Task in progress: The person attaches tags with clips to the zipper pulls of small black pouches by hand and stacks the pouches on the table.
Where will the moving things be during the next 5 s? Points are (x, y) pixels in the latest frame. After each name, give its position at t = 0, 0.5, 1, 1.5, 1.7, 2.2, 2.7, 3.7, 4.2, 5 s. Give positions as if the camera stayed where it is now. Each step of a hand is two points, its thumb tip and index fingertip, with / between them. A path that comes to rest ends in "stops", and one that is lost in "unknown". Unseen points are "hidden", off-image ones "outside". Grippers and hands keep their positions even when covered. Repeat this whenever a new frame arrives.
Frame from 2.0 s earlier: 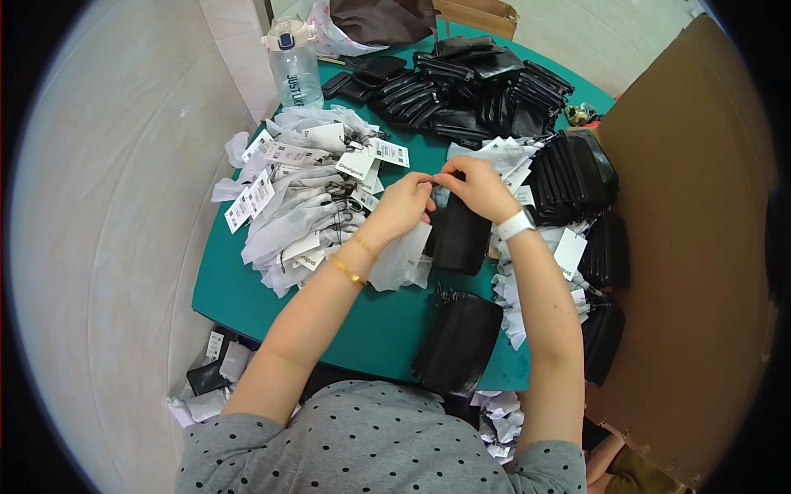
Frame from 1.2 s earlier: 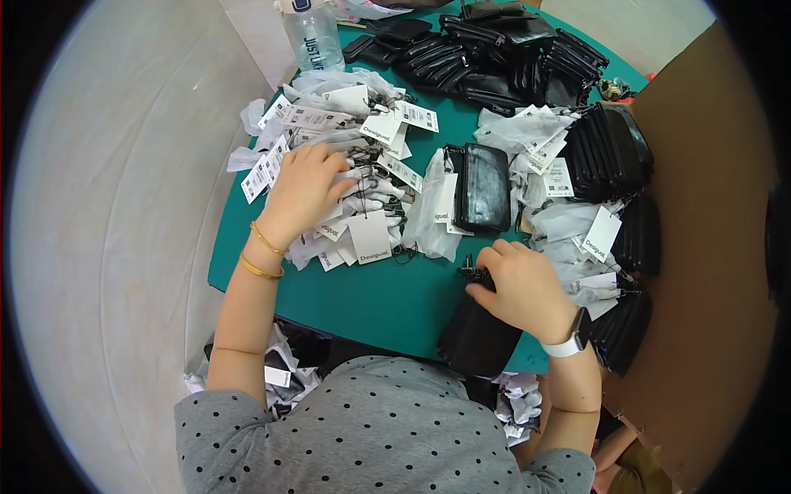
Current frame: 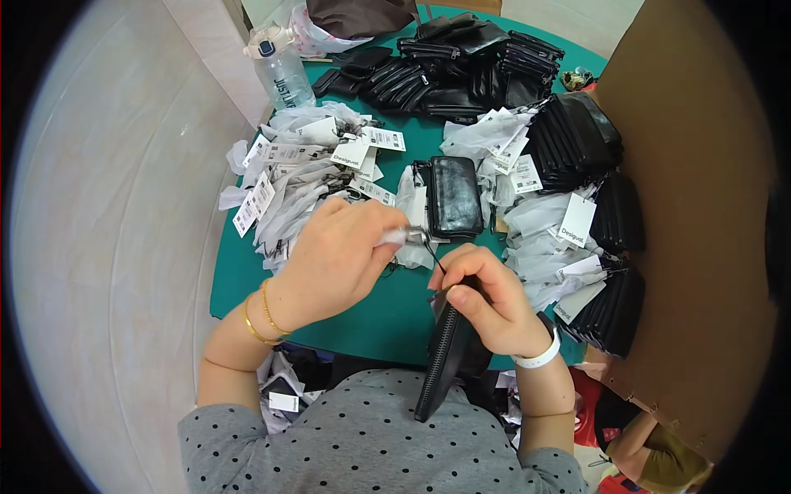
black zip pouch: (445, 352) (434, 342) (452, 319) (447, 320) (449, 316) (467, 205) (456, 188) stops
paper-wrapped clip strap with tag: (391, 238) (407, 246) (410, 251) (408, 252) (411, 249) (404, 241) (396, 200) (397, 208) stops
paper-wrapped clip strap with tag: hidden hidden hidden hidden hidden hidden hidden (286, 231) (354, 286) (392, 283)
left hand: (388, 253)/(405, 231) (425, 253)/(431, 230) (422, 253)/(417, 241) (424, 251)/(429, 236) (428, 245)/(428, 229) (422, 168)/(423, 175) (396, 188)/(389, 167) (301, 208)/(312, 214) (369, 298)/(372, 290) (436, 246)/(460, 277)
right hand: (443, 296)/(442, 286) (441, 295)/(446, 283) (448, 266)/(466, 262) (442, 265)/(462, 262) (444, 260)/(461, 259) (434, 157)/(436, 154) (440, 197)/(447, 186) (484, 254)/(487, 244) (401, 299)/(392, 280) (444, 260)/(452, 250)

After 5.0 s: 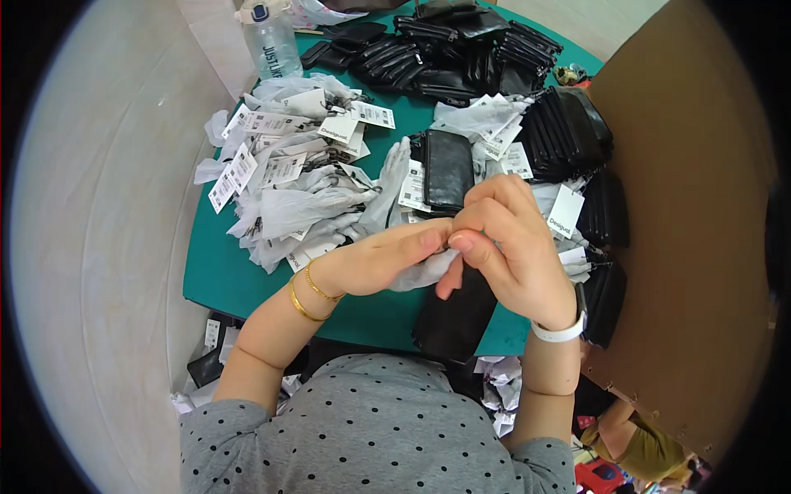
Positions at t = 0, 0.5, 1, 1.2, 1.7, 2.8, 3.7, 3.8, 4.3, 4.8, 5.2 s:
black zip pouch: (456, 315) (452, 311) (450, 314) (449, 312) (473, 180) (463, 162) (463, 162) (463, 162) (463, 162) hidden hidden
paper-wrapped clip strap with tag: (423, 269) (382, 263) (389, 259) (388, 260) (409, 216) (409, 184) (409, 184) (409, 184) hidden hidden hidden
black zip pouch: hidden hidden hidden hidden (459, 306) (453, 308) (442, 308) (441, 304) (466, 281) (468, 203) (476, 177)
paper-wrapped clip strap with tag: hidden hidden hidden hidden hidden hidden (386, 207) (393, 214) (381, 241) (378, 183) (409, 172)
left hand: (444, 229)/(463, 262) (412, 234)/(422, 250) (426, 252)/(424, 245) (427, 256)/(426, 248) (426, 130)/(425, 135) (321, 159)/(317, 150) (390, 218)/(403, 203) (402, 223)/(410, 205) (397, 202)/(401, 187) (410, 126)/(415, 110) (429, 101)/(428, 98)
right hand: (451, 244)/(459, 234) (451, 260)/(461, 253) (446, 262)/(457, 259) (446, 258)/(458, 257) (441, 130)/(447, 126) (446, 252)/(452, 249) (436, 230)/(441, 219) (430, 228)/(436, 216) (444, 219)/(443, 193) (498, 182)/(510, 141) (490, 173)/(493, 160)

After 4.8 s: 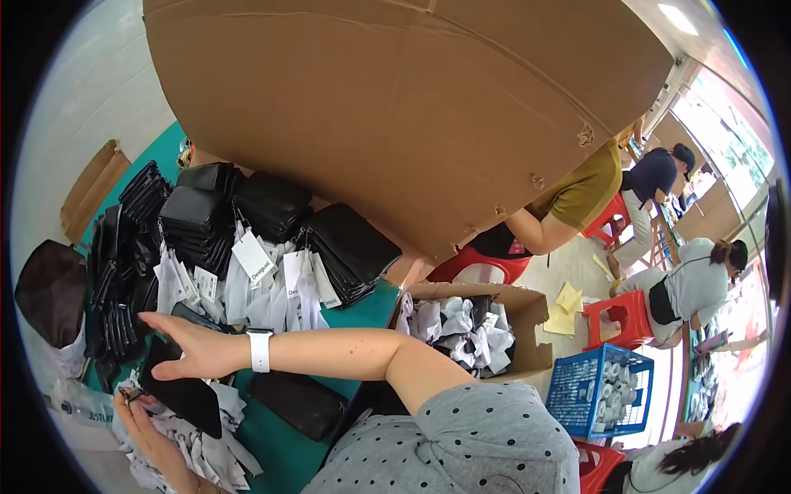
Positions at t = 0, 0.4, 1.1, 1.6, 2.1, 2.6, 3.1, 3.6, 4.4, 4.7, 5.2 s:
black zip pouch: (183, 389) (172, 368) (182, 342) stops
paper-wrapped clip strap with tag: (167, 432) (164, 411) (172, 404) stops
black zip pouch: (297, 403) (297, 403) (297, 403) (297, 403) (297, 403) (297, 403) (297, 403) (285, 411) (265, 429) (259, 433) (228, 434)
paper-wrapped clip strap with tag: hidden (222, 440) (222, 440) (228, 436) (197, 447) (212, 441) (217, 449) (214, 448) (239, 454) (240, 454) (217, 443)
left hand: (132, 403)/(128, 385) (120, 381)/(122, 371) (211, 416)/(202, 408) (227, 419)/(219, 413) (208, 446)/(199, 433) (223, 436)/(222, 428) (219, 441)/(223, 425) (212, 435)/(222, 424) (243, 419)/(239, 415) (243, 420)/(238, 414) (211, 417)/(216, 408)
right hand: (161, 377)/(148, 336) (171, 356)/(167, 342) (229, 394)/(221, 379) (233, 396)/(211, 386) (215, 431)/(218, 429) (238, 444)/(235, 442) (218, 428)/(203, 431) (245, 399)/(240, 385) (247, 411)/(245, 405) (247, 412)/(245, 406) (258, 385)/(239, 369)

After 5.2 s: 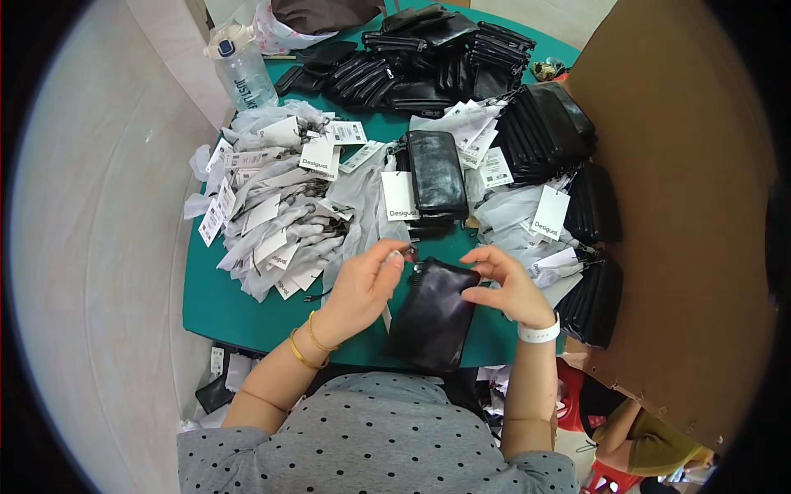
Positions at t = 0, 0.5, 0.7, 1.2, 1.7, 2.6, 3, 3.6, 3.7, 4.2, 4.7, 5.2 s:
black zip pouch: (434, 315) (440, 171) (435, 161) (435, 161) (435, 161) (435, 161) (435, 161) hidden hidden hidden hidden hidden
paper-wrapped clip strap with tag: (377, 284) (390, 201) (379, 191) (379, 191) (379, 191) (379, 191) hidden hidden hidden hidden hidden hidden
black zip pouch: hidden (441, 320) (441, 320) (438, 323) (444, 338) (440, 317) (467, 241) (443, 164) stops
paper-wrapped clip strap with tag: hidden hidden hidden (281, 223) (251, 221) (391, 267) (377, 256) (381, 180) stops
paper-wrapped clip strap with tag: hidden hidden hidden hidden hidden hidden hidden hidden hidden hidden (295, 230) (282, 243)
left hand: (398, 259)/(407, 256) (400, 125)/(388, 115) (393, 142)/(383, 119) (295, 218)/(293, 210) (249, 202)/(264, 194) (394, 277)/(400, 256) (408, 195)/(408, 191) (337, 169)/(336, 154) (306, 185)/(305, 175) (324, 220)/(322, 207) (312, 224)/(306, 216) (309, 235)/(302, 230)
right hand: (461, 292)/(463, 262) (455, 125)/(459, 122) (422, 224)/(435, 216) (434, 268)/(437, 266) (443, 274)/(443, 273) (421, 281)/(434, 277) (438, 177)/(437, 171) (414, 251)/(427, 242) (413, 282)/(423, 274) (430, 275)/(433, 273) (436, 266)/(439, 266) (414, 254)/(415, 253)

